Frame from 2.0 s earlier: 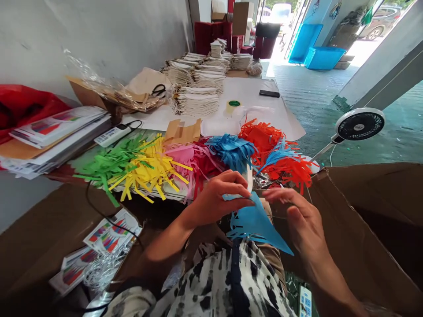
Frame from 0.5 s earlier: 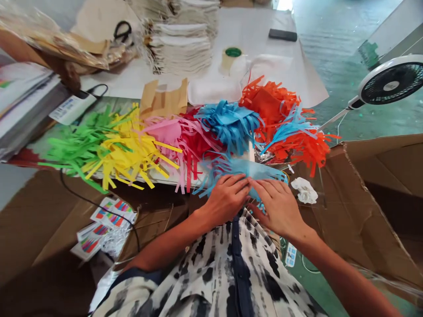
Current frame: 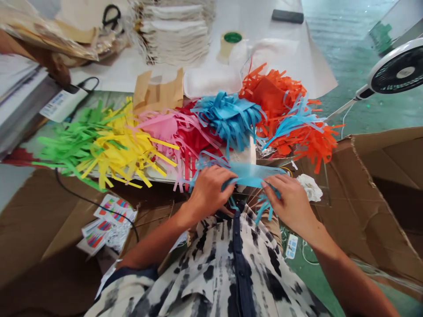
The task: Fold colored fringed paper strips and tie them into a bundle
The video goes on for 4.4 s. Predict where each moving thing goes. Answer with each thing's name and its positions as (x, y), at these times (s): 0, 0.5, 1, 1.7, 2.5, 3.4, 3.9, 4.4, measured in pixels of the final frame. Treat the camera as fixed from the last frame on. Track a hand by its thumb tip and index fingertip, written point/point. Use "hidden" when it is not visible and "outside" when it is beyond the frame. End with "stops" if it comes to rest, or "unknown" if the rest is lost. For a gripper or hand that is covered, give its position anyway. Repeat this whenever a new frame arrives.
blue fringed paper sheet: (249, 176) (245, 174) (252, 173) (241, 173) (250, 170) (246, 167) (239, 167) (251, 169)
left hand: (234, 181)/(237, 178) (230, 168)/(226, 171) (240, 179)/(251, 174) (208, 177)/(216, 182) (242, 178)/(241, 176) (234, 164)/(232, 158) (209, 163)/(215, 170) (240, 170)/(240, 172)
right hand: (263, 185)/(263, 188) (259, 170)/(266, 176) (260, 169)/(268, 173) (265, 190)/(258, 186) (261, 177)/(261, 177) (261, 166)/(265, 167) (269, 180)/(262, 180) (258, 176)/(259, 175)

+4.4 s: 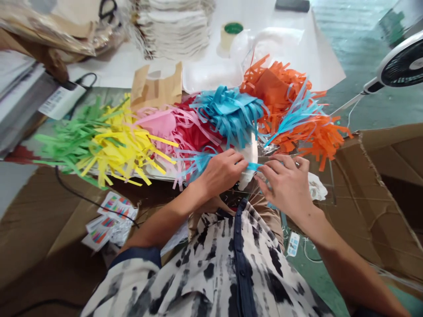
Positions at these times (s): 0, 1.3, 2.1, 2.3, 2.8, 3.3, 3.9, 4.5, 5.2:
blue fringed paper sheet: (252, 166) (240, 164) (248, 164) (249, 164) (250, 163) (241, 184) (245, 207) (241, 189) (199, 155)
left hand: (241, 167)/(241, 170) (216, 160)/(221, 163) (242, 165)/(237, 162) (241, 161)/(235, 160) (239, 164)/(244, 164) (240, 195)/(242, 187) (270, 191)/(265, 178) (267, 156)/(254, 158) (199, 110)/(202, 115)
right hand: (259, 174)/(260, 173) (268, 175)/(259, 171) (257, 164)/(262, 166) (257, 162)/(263, 165) (260, 163)/(256, 164) (247, 192)/(241, 190) (279, 168)/(272, 166) (265, 145)/(260, 150) (221, 80)/(221, 79)

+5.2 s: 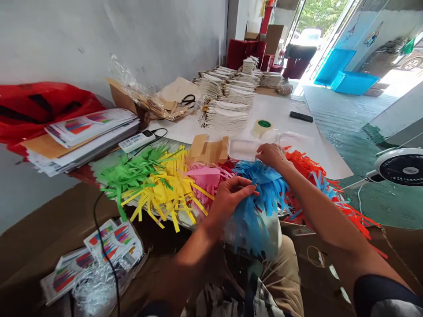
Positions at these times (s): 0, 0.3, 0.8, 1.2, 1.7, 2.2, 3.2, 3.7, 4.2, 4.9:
blue fringed paper sheet: (249, 220) (244, 211) (249, 215) (276, 225) (285, 240) (291, 251) (308, 252) (309, 257) (313, 264) (305, 265)
left hand: (258, 187)/(253, 186) (256, 186)/(252, 188) (261, 184)/(256, 184) (287, 214)/(285, 213) (296, 232)/(297, 233) (308, 245)/(307, 245) (330, 248)/(320, 246) (322, 245)/(313, 239) (336, 249)/(320, 235) (321, 256)/(303, 264)
right hand: (257, 155)/(256, 153) (255, 156)/(253, 155) (263, 157)/(262, 152) (302, 209)/(297, 189) (315, 232)/(308, 214) (318, 243)/(312, 235) (330, 245)/(321, 242) (331, 240)/(321, 235) (338, 239)/(331, 240) (336, 232)/(325, 241)

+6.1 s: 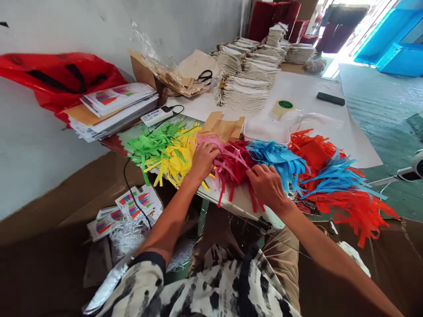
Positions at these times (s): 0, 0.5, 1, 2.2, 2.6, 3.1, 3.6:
left hand: (213, 156)/(221, 157) (214, 156)/(226, 152) (224, 180)/(228, 185) (220, 158)/(223, 156) (217, 161)/(215, 144) (228, 156)/(230, 151) (230, 161)/(233, 165)
right hand: (250, 175)/(249, 177) (270, 186)/(266, 179) (350, 257)/(349, 267) (246, 153)/(246, 154) (248, 146)/(247, 148) (249, 154)/(247, 155) (253, 164)/(250, 164)

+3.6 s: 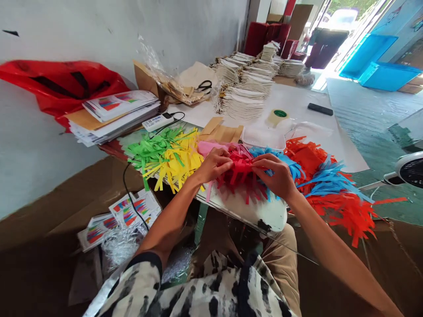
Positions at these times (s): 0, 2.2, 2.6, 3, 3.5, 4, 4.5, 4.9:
red fringed paper sheet: (241, 167) (335, 248) (333, 263) (334, 313) (293, 228) (289, 229) (285, 227) (280, 225)
left hand: (231, 165)/(233, 169) (244, 159)/(241, 165) (348, 288)/(312, 248) (355, 299)/(323, 274) (270, 205)/(268, 185) (277, 247)/(287, 238) (270, 229)/(268, 231) (267, 216)/(258, 220)
right hand: (254, 168)/(250, 168) (366, 255)/(363, 250) (337, 258)/(332, 252) (337, 270)/(310, 250) (298, 215)/(311, 223) (289, 257)/(286, 233) (298, 239)/(295, 238) (293, 231)/(297, 239)

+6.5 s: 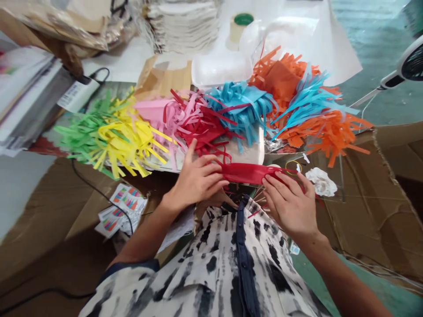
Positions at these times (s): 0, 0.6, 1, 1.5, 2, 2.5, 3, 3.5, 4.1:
red fringed paper sheet: (247, 173) (252, 177) (254, 175) (251, 172) (253, 175) (261, 179) (251, 178) stops
left hand: (226, 181)/(225, 181) (246, 190)/(254, 183) (238, 176)/(236, 176) (235, 167)/(230, 169) (228, 172)/(237, 176) (249, 181)/(255, 180) (240, 184)/(242, 180) (232, 180)/(231, 179) (238, 184)/(246, 182)
right hand: (267, 191)/(260, 181) (268, 189)/(261, 181) (270, 185)/(269, 184) (269, 177)/(275, 183) (279, 190)/(266, 184) (281, 194)/(272, 186) (263, 187)/(259, 183) (265, 184)/(266, 184) (265, 186)/(254, 184)

